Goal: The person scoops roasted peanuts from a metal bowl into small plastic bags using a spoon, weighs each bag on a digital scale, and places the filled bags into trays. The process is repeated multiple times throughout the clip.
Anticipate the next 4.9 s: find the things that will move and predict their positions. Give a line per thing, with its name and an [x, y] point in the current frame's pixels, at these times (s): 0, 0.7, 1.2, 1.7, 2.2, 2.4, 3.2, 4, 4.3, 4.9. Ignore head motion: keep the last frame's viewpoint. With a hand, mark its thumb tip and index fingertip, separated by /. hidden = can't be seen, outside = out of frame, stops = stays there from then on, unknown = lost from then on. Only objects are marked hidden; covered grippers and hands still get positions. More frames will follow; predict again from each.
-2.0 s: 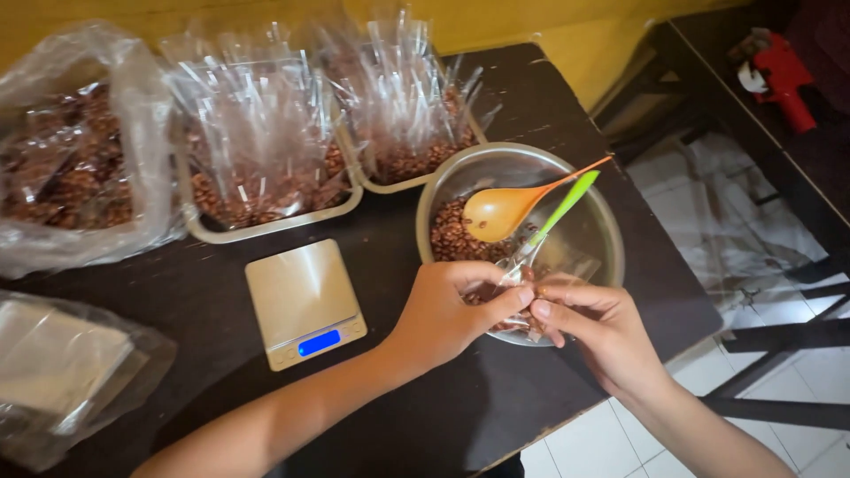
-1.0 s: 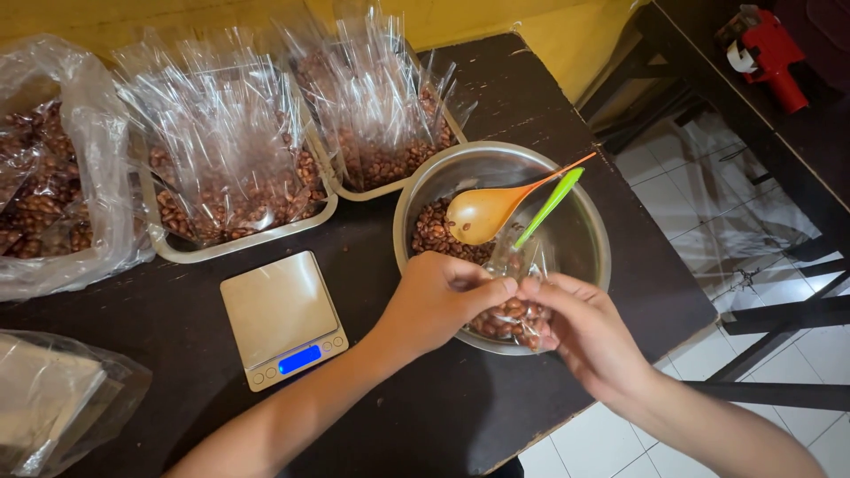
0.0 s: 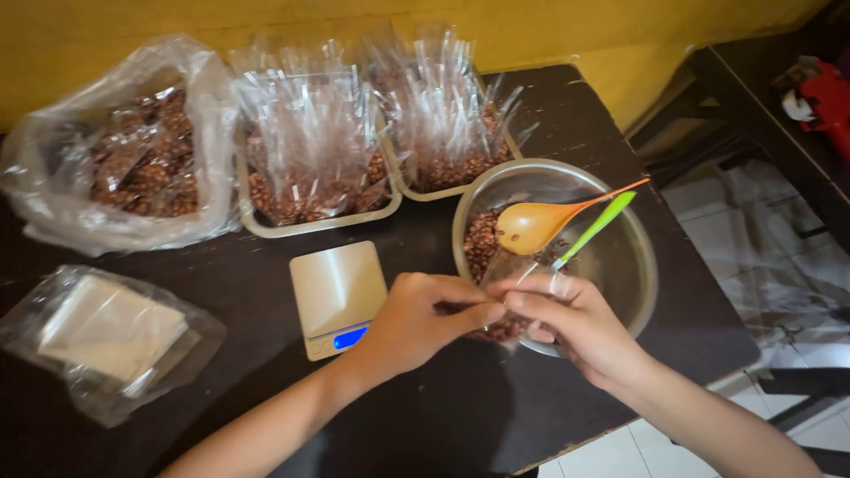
small clear bag of peanuts: [505, 311] [319, 284] [314, 283] [314, 283] [314, 283] [312, 302] [259, 218] [220, 232] stops
left hand: [500, 313]/[499, 308] [298, 319]/[307, 307] [259, 316]/[261, 271] [264, 317]/[241, 266] [282, 318]/[297, 316] [274, 318]/[296, 319] [219, 316]/[243, 298] [139, 343]/[148, 360] [149, 337]/[144, 359] [216, 317]/[231, 304]
right hand: [509, 301]/[496, 289] [356, 314]/[332, 303] [379, 279]/[372, 246] [386, 266]/[380, 248] [364, 287]/[349, 303] [344, 353]/[331, 330] [276, 208]/[266, 211] [203, 341]/[183, 331] [182, 359]/[216, 340] [255, 328]/[257, 294]

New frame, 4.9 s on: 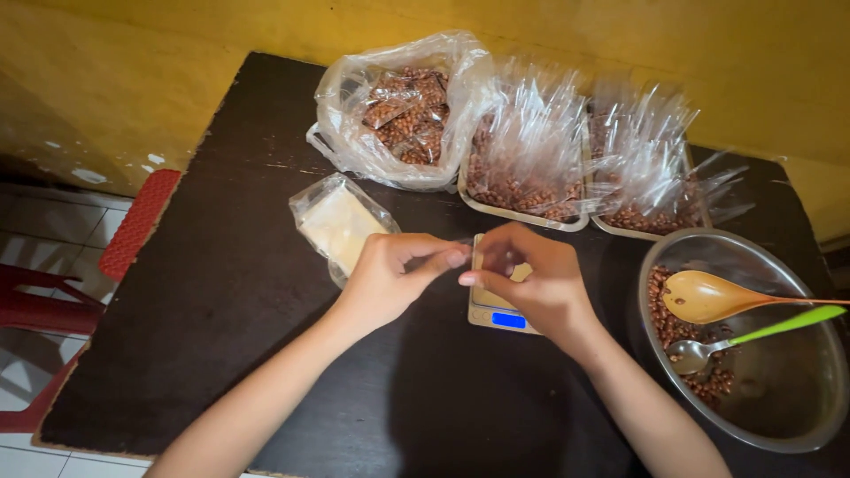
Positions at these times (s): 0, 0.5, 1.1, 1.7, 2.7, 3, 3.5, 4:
small clear bag of peanuts: [467, 259] [477, 262] [482, 276] [532, 325] [650, 268] [667, 271] [663, 273] [675, 286]
metal spoon with green handle: hidden hidden hidden hidden [771, 354] [784, 291] [698, 300] [780, 323]
left hand: [464, 254]/[469, 249] [467, 264]/[467, 257] [475, 284]/[486, 267] [509, 328]/[549, 276] [628, 273]/[655, 252] [652, 278]/[678, 247] [637, 276]/[662, 249] [643, 258]/[658, 261]
right hand: [467, 277]/[478, 251] [486, 273]/[504, 250] [472, 296]/[479, 281] [544, 352]/[526, 327] [824, 320]/[829, 323] outside [740, 260]/[730, 261] outside

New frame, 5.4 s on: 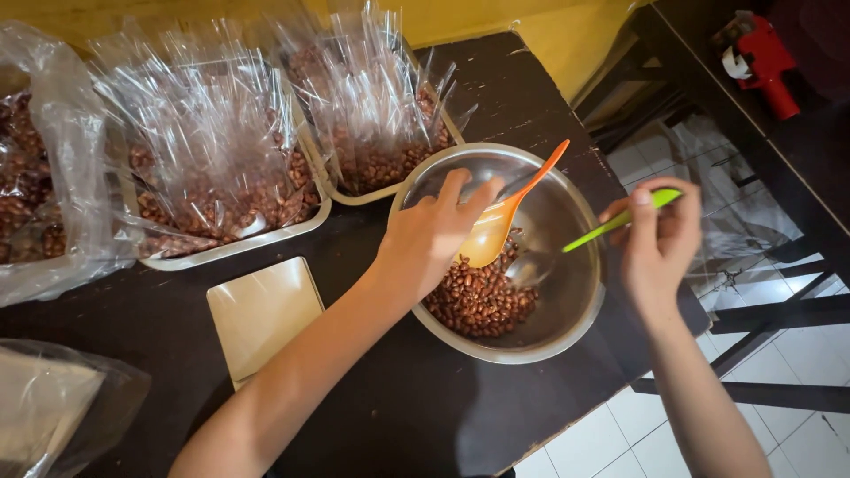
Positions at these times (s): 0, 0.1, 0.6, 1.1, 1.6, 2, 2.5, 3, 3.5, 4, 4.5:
small clear bag of peanuts: [478, 219] [477, 223] [484, 239] [490, 247] [475, 237] [471, 236] [457, 239] [342, 282] [276, 294] [278, 283] [278, 292]
metal spoon with green handle: [586, 239] [559, 249] [641, 218] [607, 215] [607, 215] [549, 218] [486, 195] stops
left hand: [423, 232]/[488, 188] [460, 235]/[480, 210] [479, 264]/[490, 244] [510, 278]/[525, 233] [498, 261]/[520, 199] [491, 281]/[504, 186] [491, 298]/[496, 163] [359, 306]/[354, 242] [291, 318]/[280, 249] [255, 296]/[257, 285] [215, 290]/[222, 285]
right hand: [640, 188]/[643, 191] [598, 199]/[600, 193] [733, 155]/[726, 172] [721, 218]/[728, 200] [670, 160]/[671, 164] [581, 171]/[608, 141] [480, 225]/[482, 209] [415, 214]/[405, 212] [317, 249]/[316, 254] [329, 292]/[316, 290] [358, 269]/[339, 254]

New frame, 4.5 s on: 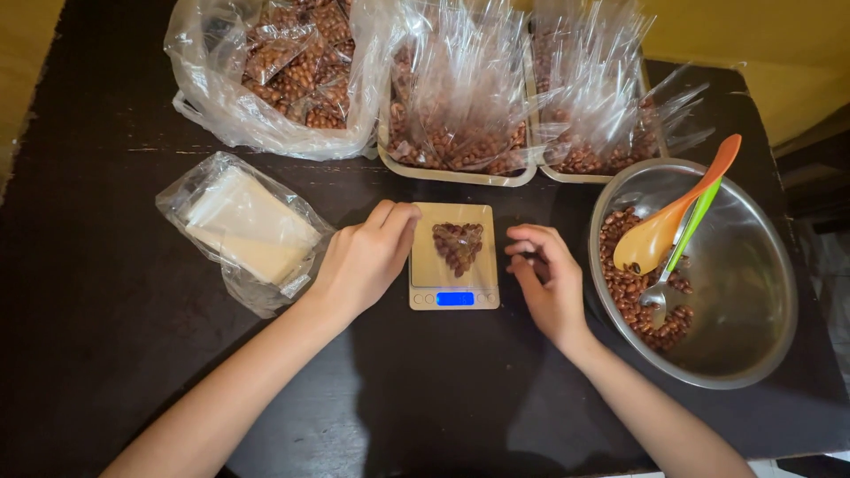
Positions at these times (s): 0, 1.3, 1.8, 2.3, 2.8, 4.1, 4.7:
small clear bag of peanuts: [457, 248] [485, 272] [562, 285] [720, 344] [712, 340] [463, 238] [456, 240]
left hand: [405, 224]/[413, 222] [488, 284]/[485, 257] [554, 299]/[550, 275] [741, 334]/[733, 336] [742, 314]/[691, 343] [437, 255]/[435, 261] [409, 246]/[414, 249]
right hand: [518, 256]/[510, 235] [518, 262]/[512, 254] [550, 306]/[562, 280] [706, 344]/[719, 346] [742, 315]/[690, 294] [491, 261]/[479, 248] [514, 249]/[507, 219]

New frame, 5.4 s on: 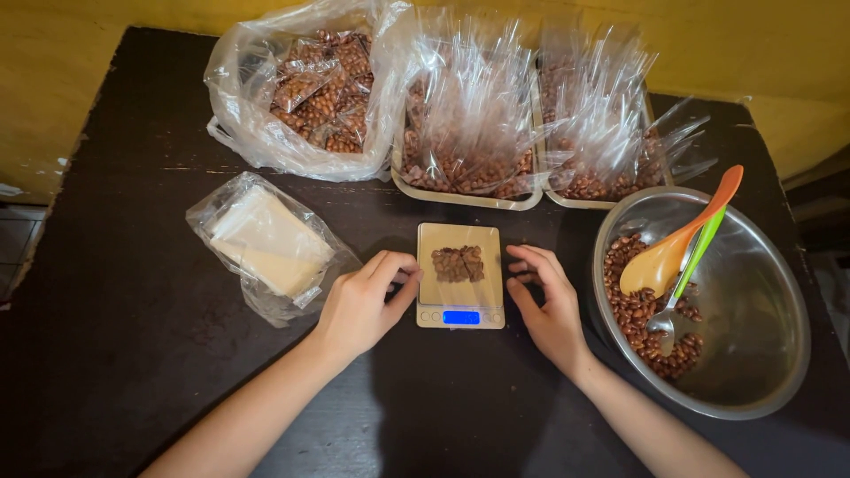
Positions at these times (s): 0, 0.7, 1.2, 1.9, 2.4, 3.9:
small clear bag of peanuts: [458, 266] [463, 301] [605, 154] [546, 109] [544, 118] hidden
left hand: [415, 275]/[416, 273] [448, 303]/[458, 308] [441, 299]/[447, 289] [432, 294]/[437, 290] [437, 301]/[441, 296] [479, 365]/[482, 368]
right hand: [512, 279]/[510, 246] [472, 332]/[477, 308] [668, 129]/[678, 124] [560, 91]/[549, 86] [540, 114]/[550, 75] [477, 380]/[468, 377]

